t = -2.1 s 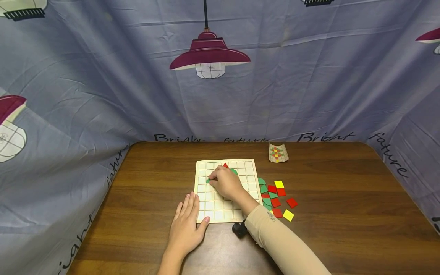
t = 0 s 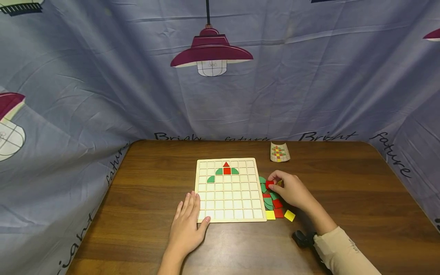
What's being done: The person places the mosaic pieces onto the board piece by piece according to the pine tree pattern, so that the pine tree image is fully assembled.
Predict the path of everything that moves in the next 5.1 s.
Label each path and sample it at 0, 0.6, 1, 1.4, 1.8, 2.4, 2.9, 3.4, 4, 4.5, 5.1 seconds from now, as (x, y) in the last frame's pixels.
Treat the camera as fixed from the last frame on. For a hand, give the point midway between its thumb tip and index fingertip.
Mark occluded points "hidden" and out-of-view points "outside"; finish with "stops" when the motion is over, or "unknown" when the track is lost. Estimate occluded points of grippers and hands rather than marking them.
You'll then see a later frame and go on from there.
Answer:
red square tile: (270, 185) (235, 179) (223, 176) (219, 178) stops
right hand: (273, 185) (238, 180) (225, 177) (222, 179) (221, 180) (221, 180) (222, 180) (224, 181) (258, 181) (287, 184) (286, 185)

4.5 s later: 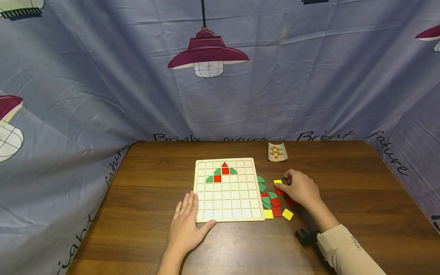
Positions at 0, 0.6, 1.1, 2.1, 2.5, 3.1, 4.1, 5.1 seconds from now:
yellow square tile: (278, 183) (278, 181) (277, 178) (229, 180) (226, 178) stops
right hand: (284, 183) (284, 184) (282, 180) (233, 180) (230, 178) (229, 179) (229, 182) (265, 183)

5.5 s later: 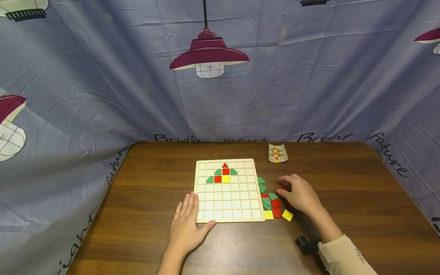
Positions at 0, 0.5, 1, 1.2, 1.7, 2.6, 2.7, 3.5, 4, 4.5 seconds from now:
red square tile: (284, 190) (285, 190) (278, 183) (268, 180) (241, 177) (234, 178) stops
right hand: (282, 187) (285, 192) (278, 185) (268, 181) (241, 180) (235, 179) (235, 180) (235, 180) stops

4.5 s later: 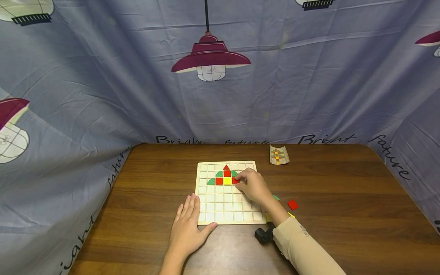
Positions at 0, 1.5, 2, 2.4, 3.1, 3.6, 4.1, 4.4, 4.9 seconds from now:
green quarter-circle tile: hidden (266, 181) (266, 180) (257, 176) (244, 180) stops
right hand: (239, 183) (269, 180) (269, 181) (259, 178) (244, 181) (245, 182) (245, 183) (245, 184) (249, 181)

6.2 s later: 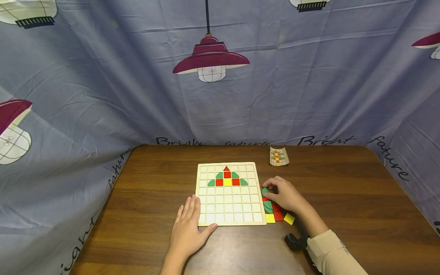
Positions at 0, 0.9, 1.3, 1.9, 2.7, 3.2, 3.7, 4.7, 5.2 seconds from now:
green quarter-circle tile: (265, 191) (236, 186) (222, 190) stops
right hand: (268, 192) (241, 186) (226, 190) (222, 191) (223, 192) (223, 193) (249, 192) (294, 205) (292, 200)

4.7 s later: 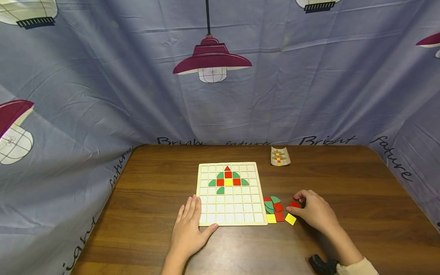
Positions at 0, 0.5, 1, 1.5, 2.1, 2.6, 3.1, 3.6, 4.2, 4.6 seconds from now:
red square tile: (294, 205) (293, 198) (250, 188) (231, 187) (229, 189) stops
right hand: (295, 206) (293, 201) (252, 190) (232, 190) (229, 191) (230, 192) (233, 195) (262, 192) (280, 194) (281, 195)

